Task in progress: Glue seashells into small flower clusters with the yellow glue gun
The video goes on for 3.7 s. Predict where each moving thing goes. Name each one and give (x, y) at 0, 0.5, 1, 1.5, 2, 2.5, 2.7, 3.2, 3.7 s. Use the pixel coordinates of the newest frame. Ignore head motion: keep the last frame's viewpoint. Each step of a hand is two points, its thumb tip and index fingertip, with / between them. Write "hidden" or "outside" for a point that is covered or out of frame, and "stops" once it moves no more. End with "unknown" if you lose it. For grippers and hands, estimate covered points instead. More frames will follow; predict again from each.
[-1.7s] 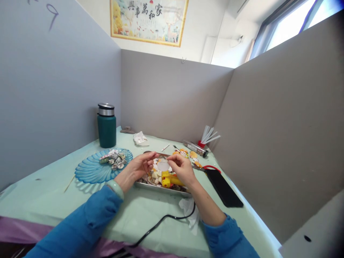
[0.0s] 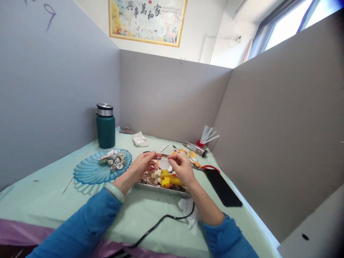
left hand: (158, 153)/(161, 157) (163, 160)/(162, 160) stops

